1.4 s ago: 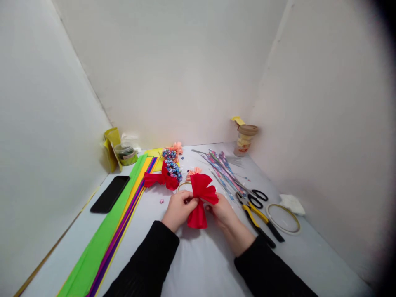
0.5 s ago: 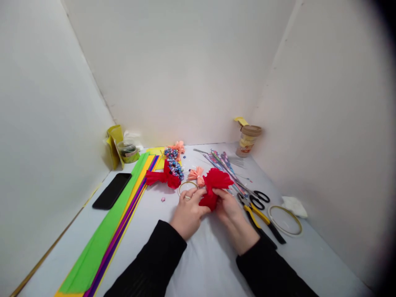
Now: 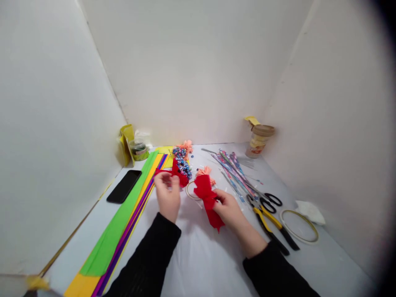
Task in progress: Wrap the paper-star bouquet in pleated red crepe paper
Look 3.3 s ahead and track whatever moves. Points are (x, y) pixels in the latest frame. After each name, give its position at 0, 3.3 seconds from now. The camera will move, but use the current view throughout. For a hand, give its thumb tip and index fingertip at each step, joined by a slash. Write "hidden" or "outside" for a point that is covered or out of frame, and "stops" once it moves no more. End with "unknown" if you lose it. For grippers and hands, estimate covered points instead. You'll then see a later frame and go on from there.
paper-star bouquet with red wrap: (178, 172) (203, 202)
pleated red crepe paper piece: (209, 200) (227, 205)
left hand: (174, 179)/(170, 174) (189, 187)/(190, 191)
right hand: (208, 199)/(210, 200) (217, 194)/(213, 204)

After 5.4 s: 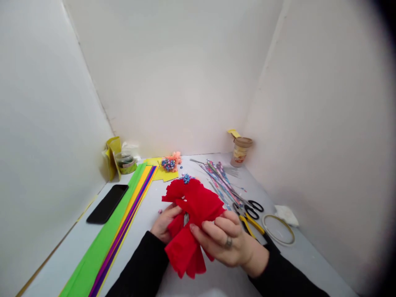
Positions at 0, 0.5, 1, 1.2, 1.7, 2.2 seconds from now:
pleated red crepe paper piece: (197, 221) (196, 232) (195, 217) (197, 208) (204, 206) (203, 207)
right hand: (207, 230)/(196, 230) (203, 252)/(200, 248) (209, 227)/(197, 226) (205, 210)/(198, 211) (198, 204)/(202, 198) (199, 205)/(202, 194)

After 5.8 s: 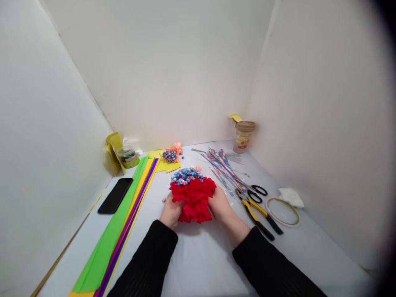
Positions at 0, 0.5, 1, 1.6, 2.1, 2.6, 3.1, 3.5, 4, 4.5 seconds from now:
paper-star bouquet with red wrap: (187, 188) (177, 186) (176, 186) (176, 187) (182, 192) (179, 189) (175, 190) (178, 190) (177, 188) (186, 194)
pleated red crepe paper piece: (199, 200) (216, 187) (214, 184) (217, 185) (215, 186) (214, 184) (217, 183) (215, 185) (215, 184) hidden
left hand: (193, 198)/(188, 191) (179, 185)/(181, 186) (181, 186)/(181, 186) (182, 186)/(183, 183) (183, 190)/(189, 191) (183, 186)/(187, 188) (178, 188)/(185, 191) (182, 188)/(186, 190) (181, 186)/(183, 187) (193, 192)/(196, 188)
right hand: (196, 194)/(198, 184) (220, 177)/(211, 174) (216, 178)/(212, 170) (219, 181)/(219, 174) (208, 186)/(210, 183) (210, 184)/(213, 183) (212, 184)/(217, 184) (212, 187)/(214, 185) (218, 186)/(216, 179) unknown

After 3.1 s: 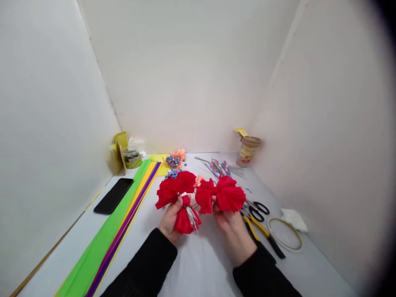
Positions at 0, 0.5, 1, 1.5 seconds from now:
paper-star bouquet with red wrap: (179, 196) (182, 197) (180, 194) (189, 202)
left hand: (183, 194)/(189, 198) (186, 195)/(190, 198) (185, 193)/(186, 194) (197, 201)/(199, 197)

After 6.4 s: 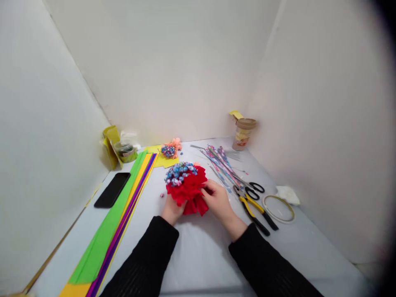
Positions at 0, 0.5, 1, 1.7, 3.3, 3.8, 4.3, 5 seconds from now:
paper-star bouquet with red wrap: (183, 183) (188, 186) (187, 184) (187, 182) (186, 199) (188, 204) (183, 187) (186, 184)
pleated red crepe paper piece: (194, 193) (195, 196) (194, 194) (194, 195) (204, 193) (206, 192) (195, 198) (192, 195)

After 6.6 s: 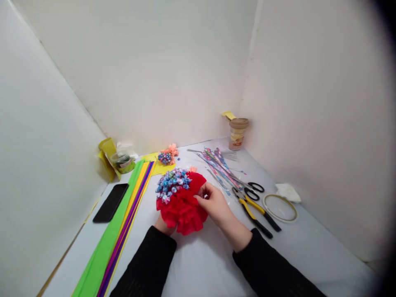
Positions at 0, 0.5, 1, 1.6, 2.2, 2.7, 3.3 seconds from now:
paper-star bouquet with red wrap: (176, 194) (187, 219) (200, 230) (202, 233) (200, 239) (198, 222) (198, 242)
pleated red crepe paper piece: (189, 209) (203, 194) (207, 203) (201, 213) (195, 223) (204, 196) (201, 226)
right hand: (193, 197)/(199, 197) (194, 204)/(192, 203) (206, 191)/(202, 193) (206, 211)/(207, 220) (202, 224)/(200, 240) (225, 171)/(224, 172) (214, 220)/(209, 239)

